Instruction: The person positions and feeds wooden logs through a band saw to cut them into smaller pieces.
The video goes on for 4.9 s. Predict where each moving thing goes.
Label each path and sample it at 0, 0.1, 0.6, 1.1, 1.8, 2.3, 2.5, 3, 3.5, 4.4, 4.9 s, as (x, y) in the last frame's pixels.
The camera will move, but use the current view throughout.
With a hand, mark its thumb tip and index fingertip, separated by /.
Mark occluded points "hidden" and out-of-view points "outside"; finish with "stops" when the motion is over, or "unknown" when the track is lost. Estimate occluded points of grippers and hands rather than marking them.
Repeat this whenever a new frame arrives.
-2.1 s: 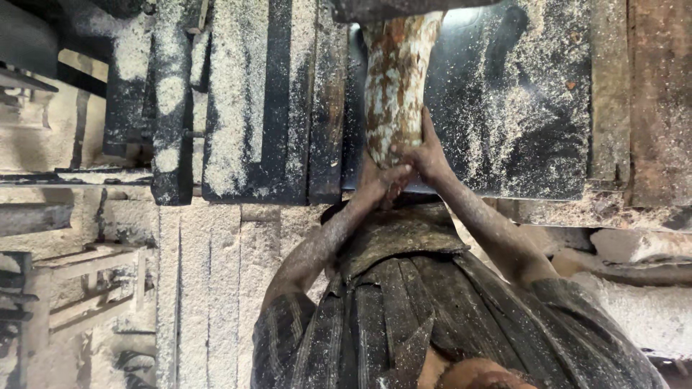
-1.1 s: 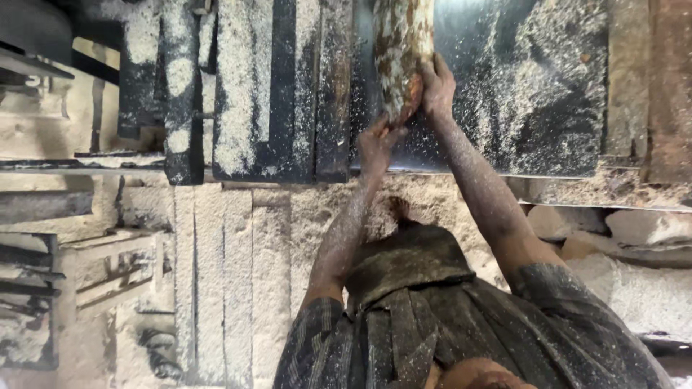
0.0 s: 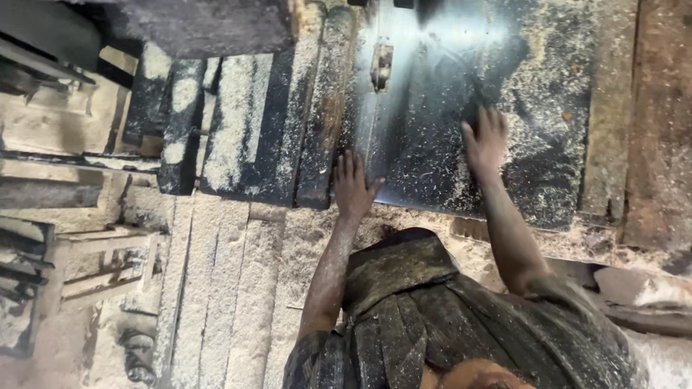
pale log with mottled bark: hidden hidden (493, 134) (407, 214) (382, 183) (394, 124) (395, 121) (400, 91) (405, 70) (453, 134) (479, 168)
left hand: (383, 180)/(358, 152) (384, 187)/(358, 160) (385, 209)/(364, 176) (387, 284)/(372, 243) (370, 262)/(349, 230) (381, 209)/(357, 172) (383, 187)/(359, 154) (391, 126)/(368, 99) (371, 129)/(364, 112) (352, 253)/(340, 236) (411, 280)/(401, 240)
right hand: (469, 121)/(488, 106) (505, 139)/(519, 130) (501, 109)/(535, 90) (393, 260)/(431, 216) (376, 249)/(405, 212) (402, 178)/(424, 152) (410, 151)/(424, 134) (423, 92)/(430, 81) (419, 104)/(433, 88) (514, 36)/(542, 36) (465, 157)/(500, 125)

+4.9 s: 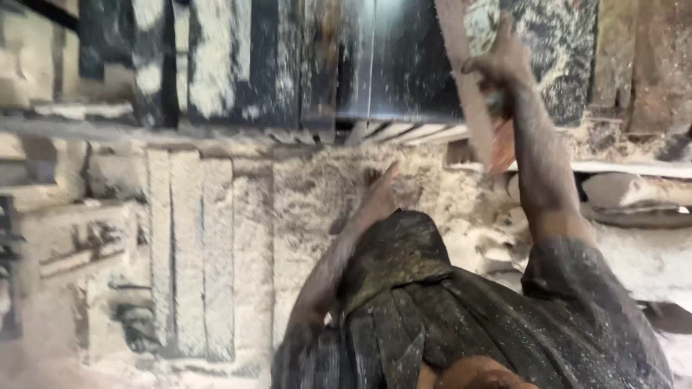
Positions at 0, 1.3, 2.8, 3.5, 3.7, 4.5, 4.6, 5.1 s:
pale log with mottled bark: (478, 76) (358, 38) outside outside outside hidden hidden hidden
crooked log with dark mossy bark: hidden hidden outside outside (662, 112) (415, 162) (398, 170) (353, 213)
left hand: (415, 202)/(400, 165) (342, 81)/(329, 69) (661, 137)/(633, 118) (661, 101)/(632, 81) (588, 141)/(578, 91) (400, 230)/(400, 213) (389, 245)/(386, 222) (333, 308)/(342, 287)
right hand: (464, 63)/(501, 20) (385, 61)/(386, 71) outside (681, 116)/(661, 122) (585, 147)/(557, 136) (441, 251)/(425, 224) (425, 253)/(407, 234) (382, 278)/(366, 278)

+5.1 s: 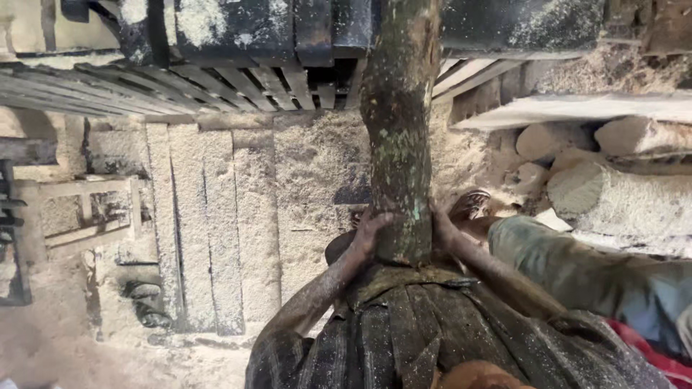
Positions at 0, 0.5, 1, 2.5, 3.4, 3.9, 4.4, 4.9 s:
crooked log with dark mossy bark: (400, 124) (386, 99) (389, 76) outside outside outside outside outside
left hand: (388, 213)/(392, 199) (387, 195)/(376, 168) (388, 181)/(379, 152) (377, 13)/(370, 9) outside outside outside (336, 16)/outside
right hand: (430, 196)/(409, 202) (391, 205)/(420, 158) (395, 197)/(420, 152) (385, 29)/outside outside outside outside outside

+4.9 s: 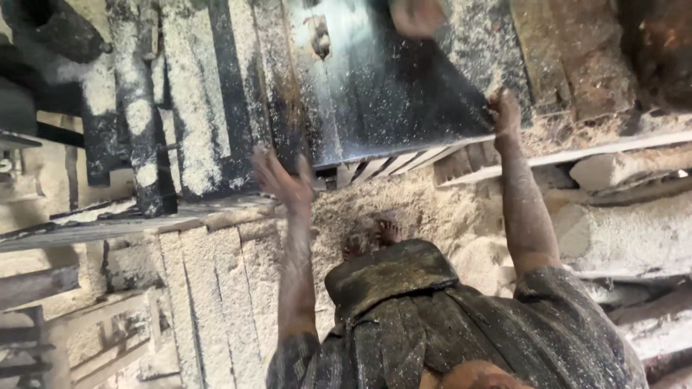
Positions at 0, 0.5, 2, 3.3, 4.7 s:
crooked log with dark mossy bark: (418, 16) (441, 116) (345, 155) (325, 105) outside
left hand: (301, 158)/(268, 148) (420, 176)/(410, 163) (373, 240)/(339, 212) (354, 193)/(323, 168) (331, 117)/(292, 101)
right hand: (500, 89)/(502, 84) (442, 149)/(455, 91) (384, 261)/(399, 206) (365, 179)/(379, 143) outside

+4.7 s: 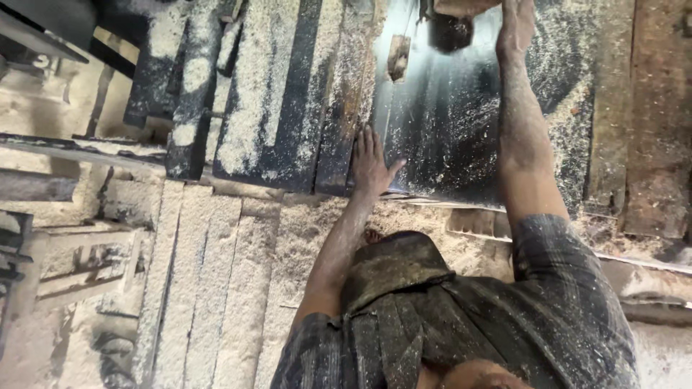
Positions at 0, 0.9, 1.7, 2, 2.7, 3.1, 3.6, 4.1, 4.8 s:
crooked log with dark mossy bark: (463, 6) (407, 267) (384, 233) (374, 208) (363, 115) (378, 87) outside stops
left hand: (404, 161)/(374, 130) (384, 293)/(397, 283) (353, 288)/(370, 283) (374, 297)/(354, 257) (351, 156)/(343, 124) (361, 90)/(346, 70) (232, 126)/(200, 110) (241, 149)/(221, 130) (239, 141)/(228, 126)
right hand: outside (403, 277)/(437, 225) (370, 278)/(406, 228) (377, 245)/(408, 206) (388, 195)/(395, 144) (404, 128)/(403, 109) (290, 97)/(294, 77) outside outside

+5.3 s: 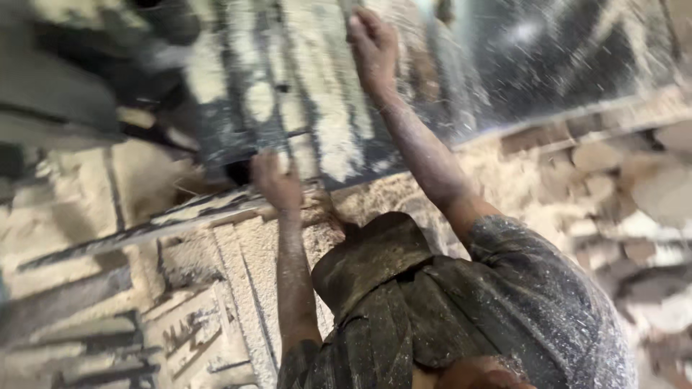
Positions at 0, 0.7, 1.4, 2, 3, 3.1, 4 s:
thin dark applicator stick: (359, 48) (543, 156) (566, 84) (569, 74) (428, 14) (428, 11) outside
flat dusty scraper strip: hidden hidden hidden (251, 29) hidden hidden (211, 68)
left hand: (294, 157)/(280, 153) (339, 160)/(327, 153) (327, 107)/(307, 99) (271, 58)/(270, 53) (219, 52)/(225, 61) (218, 50)/(224, 59) (210, 79)/(214, 85)
right hand: (356, 26)/(357, 16) (542, 177)/(532, 179) (551, 105)/(542, 96) (572, 106)/(564, 98) (456, 52)/(460, 59) (454, 50)/(458, 58) outside

